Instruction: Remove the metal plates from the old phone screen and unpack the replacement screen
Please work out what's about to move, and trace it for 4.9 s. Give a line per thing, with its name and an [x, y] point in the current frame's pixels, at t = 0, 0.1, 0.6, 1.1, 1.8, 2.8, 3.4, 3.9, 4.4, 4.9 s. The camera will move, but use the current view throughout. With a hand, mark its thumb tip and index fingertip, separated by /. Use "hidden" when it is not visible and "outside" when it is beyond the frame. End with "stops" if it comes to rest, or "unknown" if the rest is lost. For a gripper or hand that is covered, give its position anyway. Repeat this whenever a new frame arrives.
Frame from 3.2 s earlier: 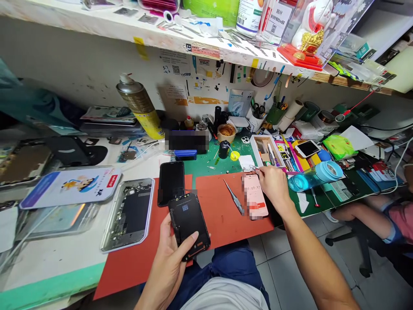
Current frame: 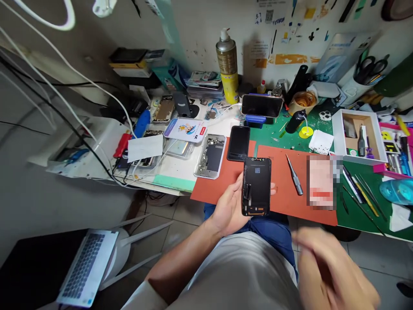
black phone screen assembly: [257, 187] [259, 190] [265, 208] [263, 211] [252, 213] [257, 219] [258, 217] [235, 201] [235, 198] [239, 195]
left hand: [243, 179]/[262, 174] [245, 181]/[263, 174] [261, 198]/[261, 192] [253, 190]/[254, 195] [240, 195]/[246, 195] [253, 206]/[259, 198] [246, 197]/[258, 192] [220, 178]/[251, 183] [219, 173]/[237, 162] [225, 172]/[243, 164]
right hand: [291, 231]/[289, 223] [283, 216]/[279, 209] [274, 222]/[270, 220] [274, 225]/[268, 221] [262, 224]/[257, 220] [272, 218]/[264, 218] [272, 216]/[266, 212] [238, 228]/[242, 223] [247, 231]/[247, 228] [250, 229]/[249, 227]

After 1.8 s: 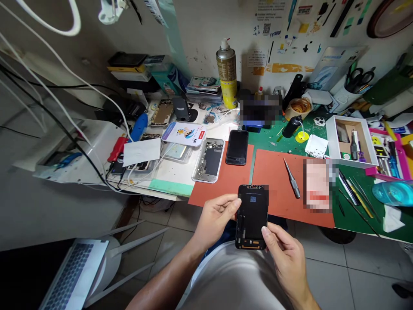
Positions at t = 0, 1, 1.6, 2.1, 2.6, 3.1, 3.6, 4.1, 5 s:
black phone screen assembly: [252, 217] [258, 223] [258, 221] [235, 205] [236, 202] [239, 200] [239, 204] [239, 204] [255, 201]
left hand: [241, 199]/[246, 199] [253, 210]/[259, 202] [246, 201]/[258, 196] [220, 183]/[251, 187] [219, 177]/[236, 166] [225, 176]/[243, 168] [224, 180]/[241, 168] [223, 181]/[246, 171] [247, 188]/[248, 186]
right hand: [263, 229]/[257, 224] [272, 222]/[264, 223] [272, 220]/[266, 216] [239, 233]/[243, 228] [248, 236]/[248, 233] [251, 234]/[249, 232] [251, 237]/[247, 238] [250, 236]/[249, 236] [267, 222]/[257, 215]

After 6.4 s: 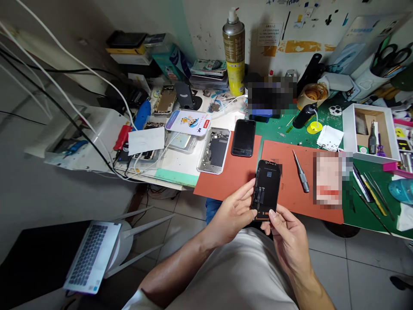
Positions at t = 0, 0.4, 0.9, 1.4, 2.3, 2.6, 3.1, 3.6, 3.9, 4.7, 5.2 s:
left hand: [263, 211]/[260, 177] [258, 212]/[259, 178] [255, 210]/[258, 178] [255, 211]/[259, 180] [250, 210]/[258, 182] [252, 202]/[258, 181] [254, 214]/[259, 180] [263, 221]/[266, 187] [259, 216]/[262, 185] [253, 208]/[258, 181] [261, 209]/[259, 180]
right hand: [270, 213]/[266, 204] [268, 211]/[264, 204] [269, 215]/[266, 205] [270, 219]/[269, 208] [271, 217]/[267, 207] [271, 215]/[266, 207] [270, 213]/[265, 205] [264, 210]/[258, 208] [267, 210]/[260, 206] [279, 210]/[268, 204] [280, 214]/[272, 201]

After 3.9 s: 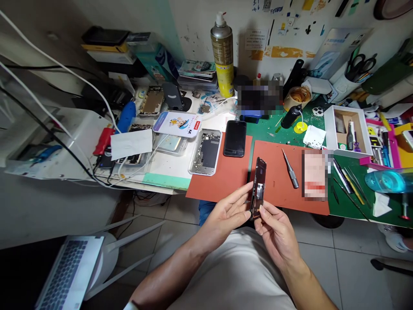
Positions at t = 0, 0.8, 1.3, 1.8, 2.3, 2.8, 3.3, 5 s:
left hand: [253, 214]/[255, 183] [247, 206]/[251, 180] [255, 206]/[251, 179] [256, 205]/[252, 180] [254, 198]/[252, 184] [253, 195]/[252, 183] [251, 196]/[252, 184] [126, 190]/[162, 161]
right hand: [260, 208]/[254, 204] [272, 207]/[261, 202] [272, 210]/[265, 199] [266, 212]/[263, 199] stops

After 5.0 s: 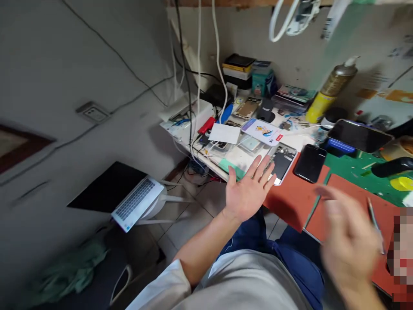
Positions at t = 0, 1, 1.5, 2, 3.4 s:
white tin lid with cartoon print: [263, 132] [263, 132] [263, 132] [263, 132] [274, 154]

